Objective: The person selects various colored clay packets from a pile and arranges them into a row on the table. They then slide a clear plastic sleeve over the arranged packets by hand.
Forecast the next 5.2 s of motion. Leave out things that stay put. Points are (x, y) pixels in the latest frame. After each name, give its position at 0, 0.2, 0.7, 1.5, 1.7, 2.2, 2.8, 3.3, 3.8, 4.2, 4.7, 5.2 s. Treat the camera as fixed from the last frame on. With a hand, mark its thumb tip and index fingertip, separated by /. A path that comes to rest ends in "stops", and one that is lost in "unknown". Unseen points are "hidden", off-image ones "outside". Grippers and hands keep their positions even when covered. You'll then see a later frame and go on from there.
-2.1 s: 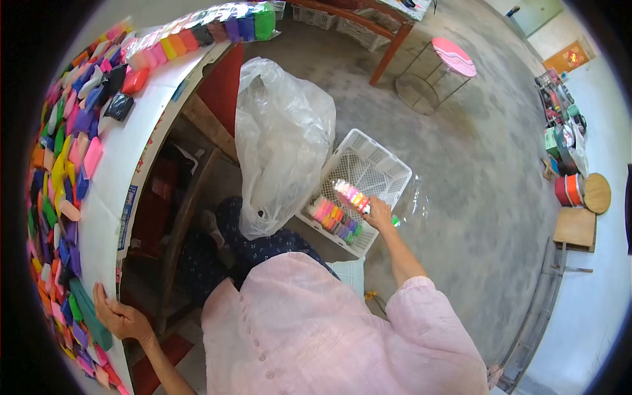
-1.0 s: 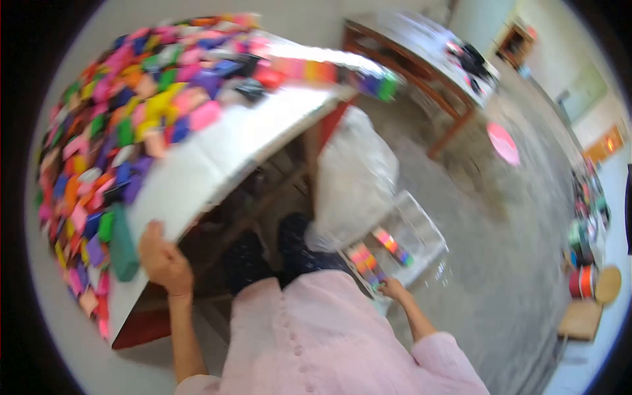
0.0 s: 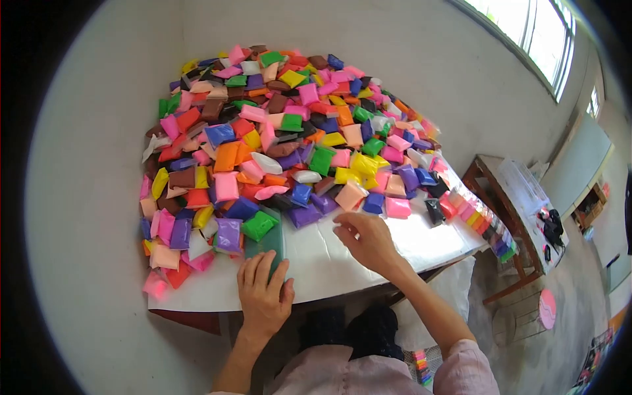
white clay packet: (266, 163) (266, 163) (302, 196) (333, 265) (341, 265) (346, 278) (310, 239) (286, 236) stops
peach clay packet: (351, 196) (351, 196) (351, 196) (351, 196) (351, 196) (351, 196) (351, 196) (351, 196) (351, 196) (351, 196) (349, 198) (346, 253)
left hand: (288, 282)/(284, 263) (287, 282)/(284, 264) (291, 293)/(286, 275) (335, 283)/(328, 283) (335, 285)/(331, 286) (326, 297)/(327, 291) (280, 281)/(262, 265) (278, 280)/(256, 263) (273, 293)/(256, 274) (344, 268)/(340, 260) (341, 265)/(338, 256) (336, 263)/(332, 258)
right hand: (337, 230)/(338, 222) (286, 188)/(288, 171) (322, 197)/(316, 201) (353, 275)/(356, 271) (354, 280)/(359, 280) (350, 267)/(352, 252) (305, 262)/(304, 228) (295, 255)/(292, 228) (334, 225)/(335, 212) (373, 181)/(375, 177) (358, 195)/(364, 191) (357, 239)/(361, 237)

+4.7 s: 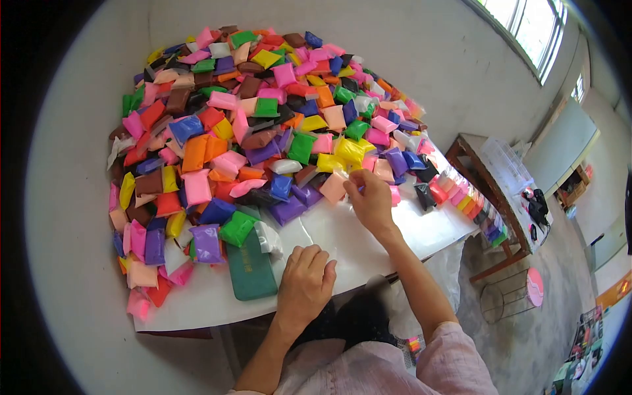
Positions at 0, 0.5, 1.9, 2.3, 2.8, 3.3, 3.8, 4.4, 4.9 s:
peach clay packet: (334, 188) (335, 249) (353, 260) (349, 255) (311, 230) (279, 231) stops
left hand: (332, 265)/(328, 256) (326, 264)/(322, 258) (330, 281)/(333, 268) (330, 278)/(333, 268) (300, 285)/(300, 276) (243, 273)/(241, 266) (252, 281)/(251, 271) (326, 274)/(329, 264) (325, 276)/(326, 267)
right hand: (344, 185)/(350, 180) (346, 233)/(350, 230) (348, 237)/(348, 241) (355, 239)/(372, 232) (313, 246)/(313, 201) (287, 250)/(285, 223) (299, 252)/(298, 219) (371, 171)/(371, 160) (364, 172)/(370, 158)

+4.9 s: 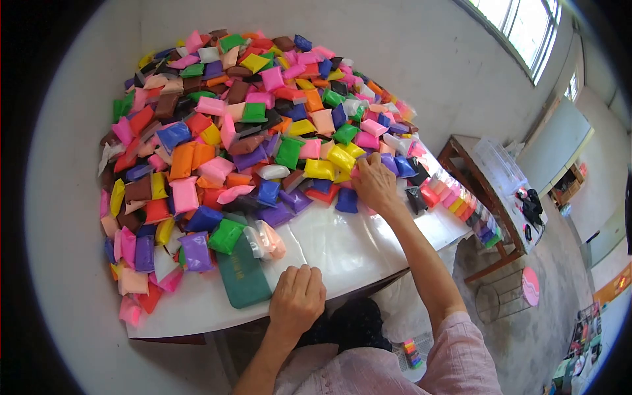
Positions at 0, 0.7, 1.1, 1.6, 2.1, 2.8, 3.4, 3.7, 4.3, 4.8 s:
light pink clay packet: hidden (365, 169) (345, 261) (344, 262) (342, 259) (316, 232) (285, 231) (282, 232) (287, 232) (287, 232)
left hand: (314, 283)/(314, 274) (314, 281)/(314, 273) (330, 284)/(324, 268) (333, 279)/(330, 272) (330, 281)/(330, 277) (303, 291)/(299, 276) (247, 267)/(249, 253) (233, 276)/(237, 263) (226, 280)/(228, 266) (233, 287)/(242, 275)
right hand: (353, 177)/(359, 162) (365, 163)/(371, 150) (353, 246)/(350, 241) (353, 279)/(361, 269) (353, 276)/(359, 275) (310, 253)/(308, 215) (289, 249)/(284, 207) (290, 249)/(288, 210) (328, 224)/(320, 195) (377, 142)/(377, 136)

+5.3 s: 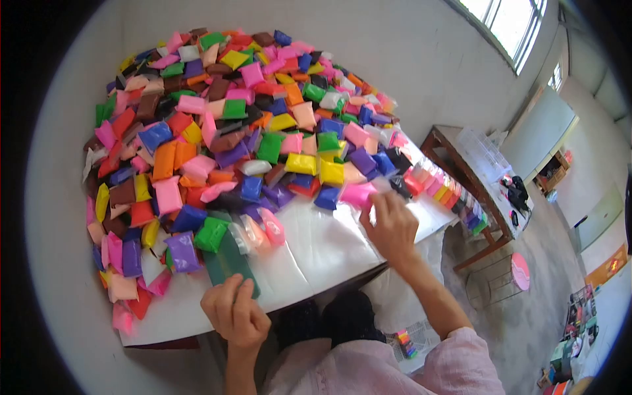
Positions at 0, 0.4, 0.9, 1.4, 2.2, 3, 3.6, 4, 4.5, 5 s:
light pink clay packet: (272, 227) (272, 227) (272, 227) (272, 227) (272, 227) (276, 235) stops
hot pink clay packet: (357, 195) (334, 248) (340, 242) (343, 246) (290, 216) (286, 222) (294, 227) (299, 230) (294, 222) (282, 227)
left hand: (236, 298)/(244, 282) (334, 281)/(329, 268) (339, 261)/(334, 258) (335, 266)/(335, 264) (245, 257)/(245, 233) (281, 219)/(273, 192) (296, 242)/(295, 207) (288, 245)/(285, 213) (269, 226)/(273, 209) (269, 228)/(279, 207)
right hand: (365, 207)/(371, 199) (368, 251)/(371, 231) (357, 254)/(360, 248) (358, 260)/(364, 258) (296, 234)/(289, 195) (293, 240)/(288, 205) (300, 245)/(293, 207) (308, 223)/(300, 197) (294, 227)/(306, 208) (289, 242)/(287, 211)

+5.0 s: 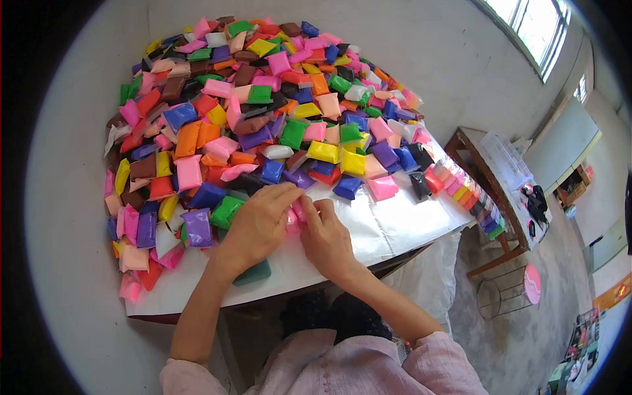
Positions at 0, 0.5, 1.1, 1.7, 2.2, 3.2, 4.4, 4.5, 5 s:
yellow clay packet: (353, 163) (353, 163) (365, 173) (364, 249) (363, 249) (314, 199) (313, 200) (313, 203) (316, 204)
left hand: (285, 210)/(297, 190) (298, 219)/(304, 200) (318, 227)/(312, 202) (353, 267)/(350, 264) (354, 267)/(352, 266) (289, 190)/(290, 173) (356, 250)/(362, 233) (355, 254)/(362, 239) (332, 256)/(338, 245)
right hand: (305, 227)/(305, 196) (336, 203)/(336, 180) (362, 185)/(374, 172) (372, 266)/(380, 257) (373, 266)/(379, 266) (320, 215)/(317, 189) (321, 223)/(323, 192) (326, 227)/(326, 194) (327, 232)/(328, 197)

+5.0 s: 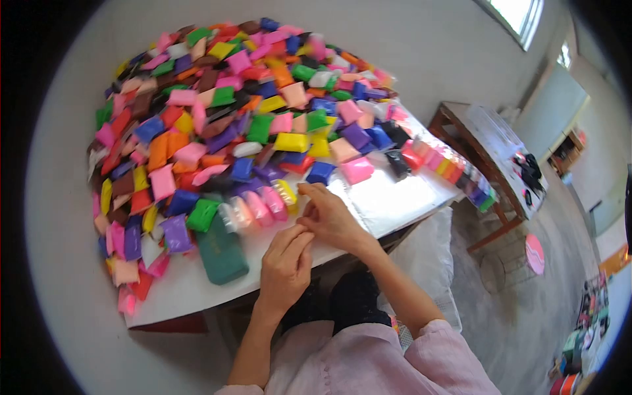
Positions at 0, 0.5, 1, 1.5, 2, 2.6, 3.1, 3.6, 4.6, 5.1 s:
light pink clay packet: (258, 208) (258, 208) (258, 208) (258, 208) (262, 206) (271, 216) (271, 216) (261, 206) (256, 206) (254, 206)
yellow clay packet: (286, 196) (287, 195) (287, 196) (287, 196) (295, 190) (311, 181) (302, 189) (290, 196) (287, 199) (286, 198)
left hand: (305, 246)/(308, 234) (305, 243)/(307, 233) (306, 247)/(309, 234) (276, 250)/(277, 233) (279, 209)/(275, 172) (270, 209)/(271, 168) (270, 209)/(271, 165) (275, 218)/(281, 169) (270, 219)/(280, 174) (324, 246)/(334, 222)
right hand: (301, 222)/(298, 187) (302, 222)/(299, 189) (302, 221)/(300, 189) (301, 220)/(297, 184) (297, 206)/(296, 174) (310, 197)/(314, 173) (304, 205)/(304, 175) (296, 211)/(291, 181) (293, 215)/(288, 183) (294, 221)/(288, 183)

